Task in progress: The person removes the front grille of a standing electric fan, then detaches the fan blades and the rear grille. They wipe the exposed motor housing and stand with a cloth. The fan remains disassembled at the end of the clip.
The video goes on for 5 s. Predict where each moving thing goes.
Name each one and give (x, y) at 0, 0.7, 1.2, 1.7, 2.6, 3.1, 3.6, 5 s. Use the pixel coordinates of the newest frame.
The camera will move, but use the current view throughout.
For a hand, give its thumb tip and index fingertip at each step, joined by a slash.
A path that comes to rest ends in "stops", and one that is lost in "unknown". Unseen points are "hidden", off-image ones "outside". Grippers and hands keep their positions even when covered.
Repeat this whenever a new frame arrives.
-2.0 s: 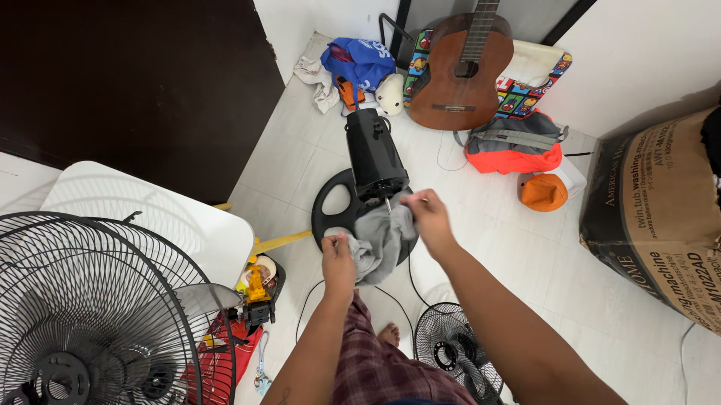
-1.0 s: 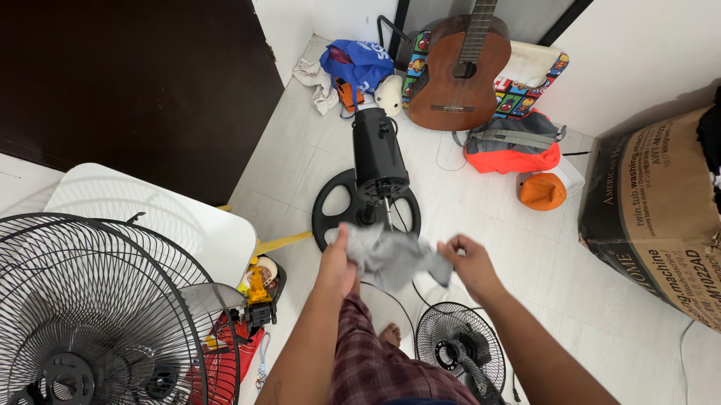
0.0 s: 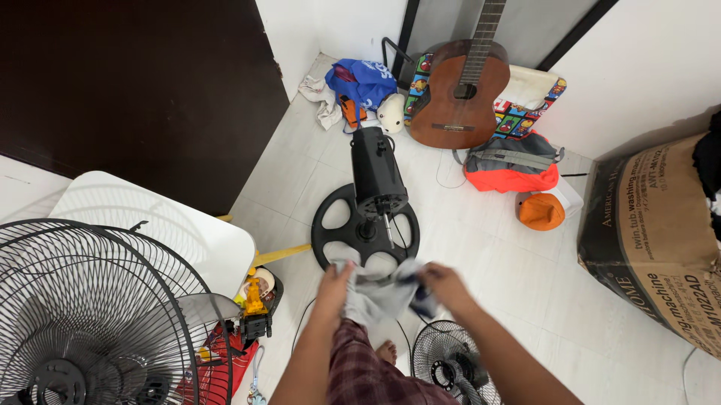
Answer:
light gray cloth: (381, 292) (371, 157) (370, 164) (372, 121) (378, 134) (381, 178) (397, 196) (356, 226)
black fan stand with motor housing: (379, 194) (379, 194) (378, 191) (376, 179) (368, 183) (378, 208) (392, 216) (392, 182)
left hand: (350, 262)/(344, 262) (360, 156)/(331, 155) (372, 148)/(368, 156) (371, 124)/(360, 122) (356, 118)/(361, 116) (378, 176)/(376, 161) (383, 192)/(383, 171) (362, 212)/(361, 206)
right hand: (423, 273)/(418, 276) (413, 154)/(417, 151) (379, 154)/(387, 162) (377, 139)/(391, 122) (382, 169)/(385, 151) (385, 198)/(402, 170) (409, 198)/(407, 184) (423, 229)/(429, 239)

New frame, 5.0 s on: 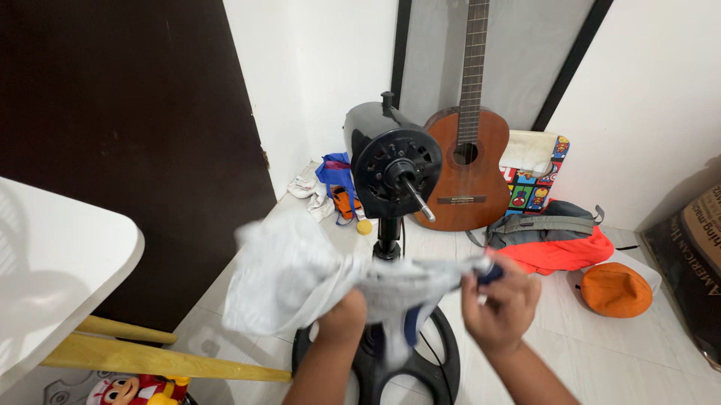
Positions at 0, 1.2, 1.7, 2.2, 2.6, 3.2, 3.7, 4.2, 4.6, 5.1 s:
light gray cloth: (338, 281) (391, 234) (388, 263) (385, 310) (382, 270) (391, 268) (389, 288) (386, 304) (386, 323) (353, 289)
black fan stand with motor housing: (392, 194) (402, 193) (407, 190) (424, 182) (413, 202) (420, 201) (421, 193) (404, 195) (367, 194) (341, 209)
left hand: (347, 257)/(345, 247) (396, 237)/(400, 227) (397, 272)/(400, 271) (387, 313)/(387, 304) (385, 267)/(394, 256) (392, 269)/(396, 265) (400, 280)/(397, 273) (380, 302)/(383, 293) (379, 320)/(384, 315) (369, 302)/(372, 287)
right hand: (466, 270)/(484, 285) (453, 222)/(431, 210) (414, 261)/(405, 252) (402, 314)/(398, 301) (399, 267)/(395, 267) (413, 266)/(413, 258) (397, 276)/(401, 270) (401, 287)/(388, 286) (388, 307)/(382, 305) (422, 265)/(413, 267)

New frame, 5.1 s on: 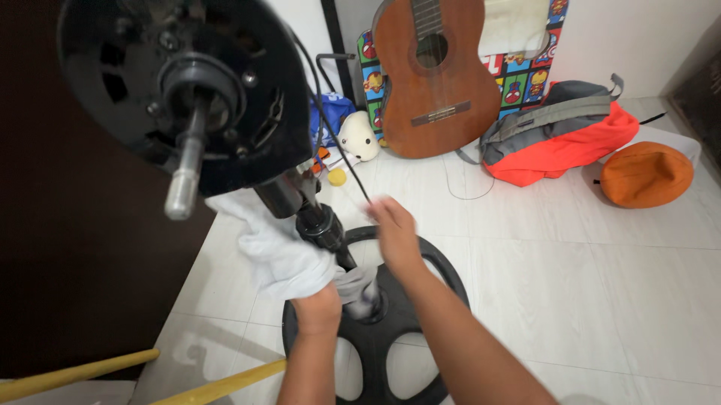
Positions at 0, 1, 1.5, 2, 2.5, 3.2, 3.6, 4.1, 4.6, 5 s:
light gray cloth: (295, 261) (329, 257) (331, 254) (326, 255) (324, 252) (364, 243) (359, 264) (336, 282) (361, 304) (341, 302)
black fan stand with motor housing: (248, 163) (265, 158) (279, 158) (283, 156) (296, 146) (373, 119) (358, 131) (344, 128) (336, 136) (365, 132)
left hand: (320, 271)/(319, 251) (350, 233)/(351, 212) (353, 232)/(352, 210) (354, 232)/(350, 209) (359, 232)/(353, 209) (401, 215)/(392, 190) (336, 237)/(322, 220) (338, 216)/(330, 191) (373, 205)/(359, 196) (368, 207)/(362, 185)
right hand: (376, 207)/(367, 212) (318, 170)/(314, 192) (322, 172)/(314, 187) (327, 170)/(311, 181) (330, 170)/(316, 180) (399, 157)/(384, 152) (394, 171)/(375, 161) (380, 213)/(364, 196) (370, 225)/(368, 204) (356, 229)/(376, 210)

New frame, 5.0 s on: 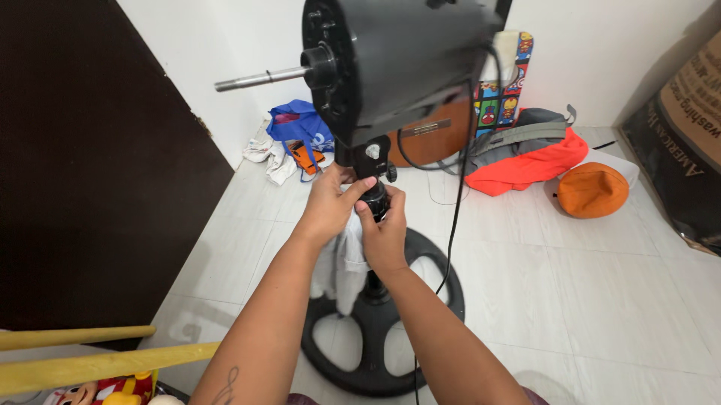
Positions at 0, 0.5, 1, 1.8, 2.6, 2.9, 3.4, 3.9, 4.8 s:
light gray cloth: (344, 261) (350, 257) (343, 253) stops
right hand: (359, 204)/(376, 190) (372, 196)/(380, 183) (387, 178)/(386, 163) (389, 162)/(387, 182) (388, 160)/(387, 176) (390, 158)/(386, 182) (384, 160)/(371, 159) (392, 168)/(396, 189) (392, 172)/(398, 185)

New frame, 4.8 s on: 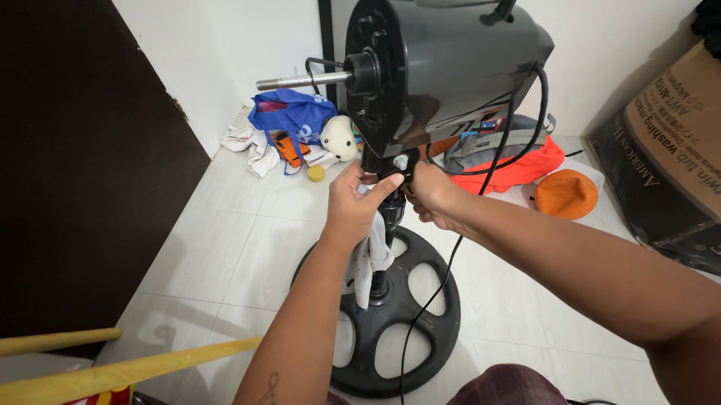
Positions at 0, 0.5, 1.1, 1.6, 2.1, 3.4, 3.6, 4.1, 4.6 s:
light gray cloth: (370, 254) (372, 251) (375, 254) (374, 255) (373, 264) (381, 249) (381, 261) (380, 288) (376, 221)
black fan stand with motor housing: (400, 135) (402, 130) (403, 129) (399, 130) (401, 132) (388, 142) (389, 144) (396, 135) (383, 134)
left hand: (398, 179)/(392, 164) (399, 177)/(393, 162) (400, 177)/(394, 162) (398, 178)/(393, 162) (397, 189)/(388, 168) (352, 223)/(354, 204) (359, 237)/(358, 219) (364, 279)/(338, 271) (353, 223)/(325, 209)
right hand: (411, 174)/(418, 189) (416, 174)/(403, 159) (417, 166)/(407, 183) (414, 163)/(402, 181) (402, 233)/(409, 230) (372, 239)/(373, 234) (379, 248)/(373, 242) (388, 270)/(373, 270) (412, 213)/(396, 209)

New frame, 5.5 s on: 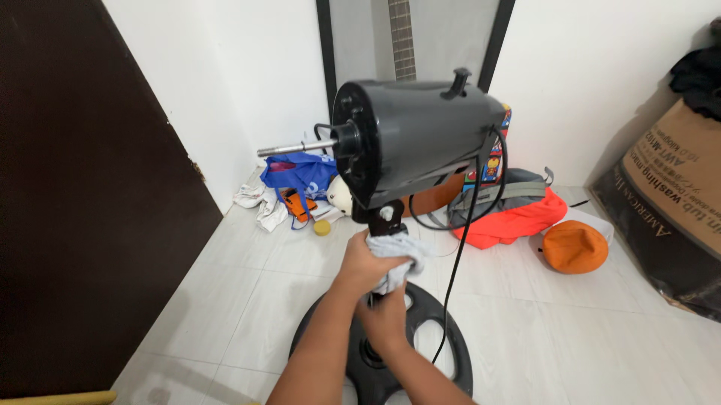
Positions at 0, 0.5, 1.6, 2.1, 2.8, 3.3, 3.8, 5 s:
light gray cloth: (395, 256) (409, 240) (403, 254) (372, 237) (375, 236) (329, 264) (371, 118) (359, 279)
black fan stand with motor housing: (389, 186) (403, 185) (393, 193) (385, 187) (386, 190) (375, 199) (380, 183) (390, 185)
left hand: (408, 257)/(399, 237) (426, 238)/(408, 229) (412, 261)/(370, 227) (343, 227)/(314, 227) (366, 237)/(356, 227) (261, 227)/(255, 224) (312, 113)/(338, 86) (367, 288)/(364, 269)
right hand: (355, 297)/(387, 268) (380, 273)/(385, 259) (391, 276)/(380, 264) (421, 249)/(444, 230) (382, 250)/(389, 232) (401, 296)/(414, 294) (388, 197)/(447, 154) (388, 283)/(399, 249)

